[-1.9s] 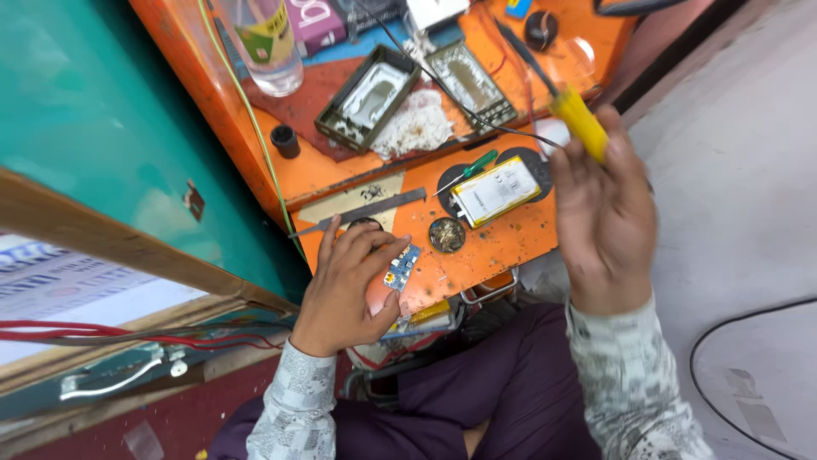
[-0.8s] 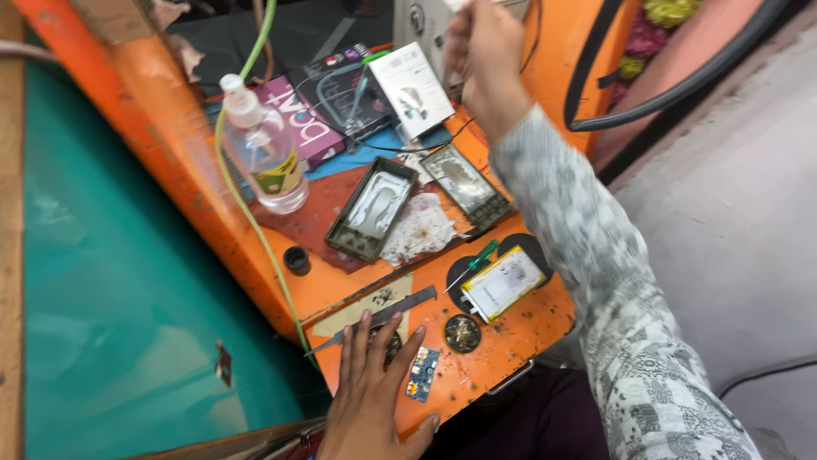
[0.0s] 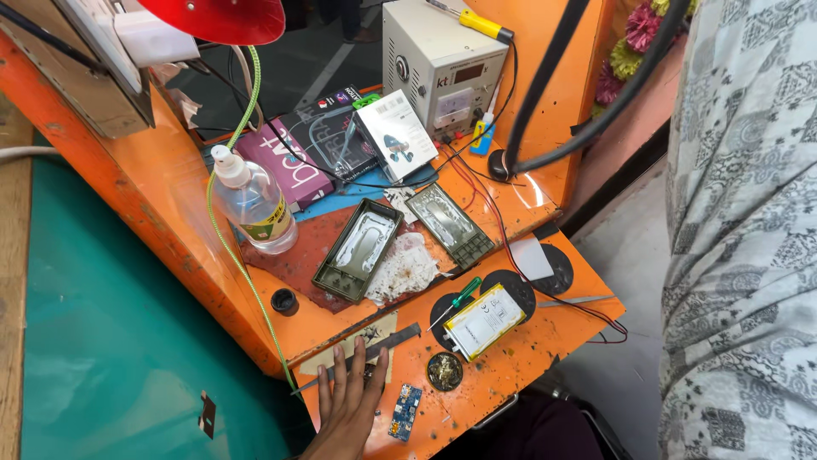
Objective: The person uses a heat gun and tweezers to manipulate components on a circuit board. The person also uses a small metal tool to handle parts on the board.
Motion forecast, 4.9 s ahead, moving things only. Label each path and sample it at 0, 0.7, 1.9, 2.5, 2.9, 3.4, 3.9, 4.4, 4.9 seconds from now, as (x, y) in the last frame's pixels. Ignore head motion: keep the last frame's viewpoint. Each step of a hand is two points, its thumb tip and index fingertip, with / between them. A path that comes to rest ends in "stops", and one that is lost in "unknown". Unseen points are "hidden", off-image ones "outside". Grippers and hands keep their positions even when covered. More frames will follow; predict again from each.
black heat gun: hidden hidden (336, 201) (356, 198) (367, 199) (372, 196) (364, 214) (349, 209) (322, 213)
metal tweezers: (574, 300) (574, 300) (573, 176) (547, 205) (527, 212) (498, 221) (473, 230) (470, 254) (534, 325)
flat metal file: (366, 355) (366, 355) (366, 355) (366, 355) (313, 224) (306, 223) (359, 241) (428, 264) (414, 262)
left hand: (380, 414)/(380, 353) (364, 346)/(313, 281) (345, 233)/(370, 200) (366, 234)/(394, 197) (372, 242)/(400, 192) (381, 232)/(408, 191) (370, 254)/(400, 208) (359, 248)/(386, 202) (343, 257)/(366, 195)
right hand: (591, 28)/(611, 29) (643, 179)/(642, 140) (603, 187)/(601, 176) (567, 204)/(563, 163) (418, 199)/(408, 176) (432, 207)/(421, 182) (477, 236)/(469, 224) (457, 266)/(468, 248) (533, 315)/(476, 306)

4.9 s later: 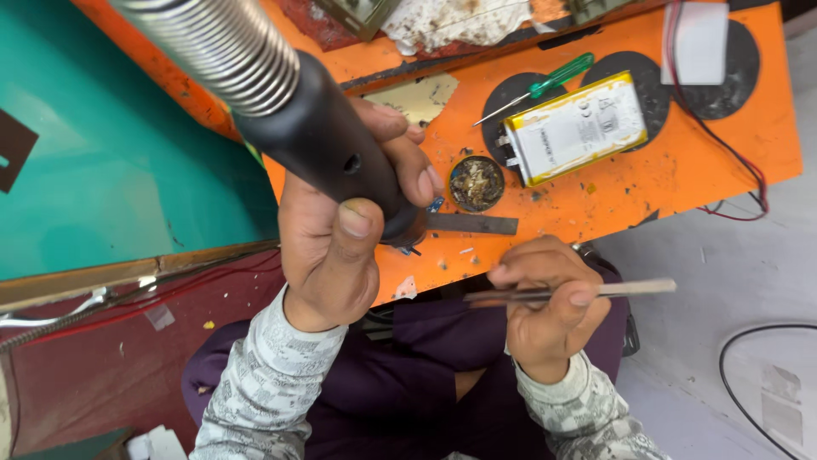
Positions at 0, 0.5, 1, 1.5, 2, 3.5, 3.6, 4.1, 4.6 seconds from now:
black heat gun: (329, 147) (334, 146) (323, 141) (320, 138) (291, 143) (306, 148) (308, 149) (311, 150) (314, 146)
metal tweezers: (572, 293) (514, 282) (494, 260) (500, 252) (550, 319) (491, 233) (491, 234) (488, 235) (484, 256)
flat metal file: (453, 222) (450, 231) (441, 223) (446, 207) (433, 220) stops
left hand: (360, 213)/(390, 125) (357, 214)/(399, 136) (354, 210)/(385, 130) (361, 204)/(385, 117) (348, 200)/(354, 125) (351, 195)/(355, 136) (352, 193)/(355, 136) (354, 190)/(353, 137) (360, 187)/(358, 137)
right hand: (587, 290)/(509, 270) (484, 269)/(505, 237) (480, 237)/(474, 213) (475, 222)/(483, 204) (506, 251)/(516, 234) (474, 229)/(485, 226) (473, 230)/(485, 228) (471, 230)/(483, 232) (458, 252)/(476, 250)

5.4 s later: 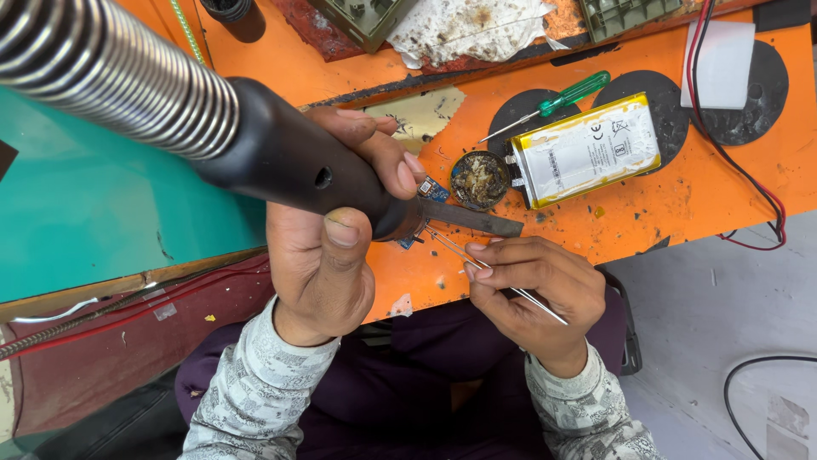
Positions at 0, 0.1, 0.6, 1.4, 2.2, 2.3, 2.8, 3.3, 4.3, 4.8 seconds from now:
black heat gun: (297, 156) (298, 155) (304, 152) (305, 152) (305, 146) (304, 145) (318, 142) (313, 142) (321, 142) (321, 142)
metal tweezers: (497, 275) (497, 275) (497, 275) (500, 271) (499, 267) (501, 266) (506, 265) (502, 260) stops
left hand: (346, 227)/(364, 137) (348, 226)/(365, 137) (357, 222)/(366, 138) (361, 213)/(367, 135) (365, 204)/(365, 133) (365, 204)/(366, 132) (375, 197)/(374, 131) stops
right hand: (467, 265)/(487, 270) (466, 266)/(487, 272) (469, 263)/(487, 271) (471, 260)/(489, 265) (471, 262)/(488, 266) (472, 261)/(489, 265) (473, 259)/(492, 264) (474, 250)/(495, 255) stops

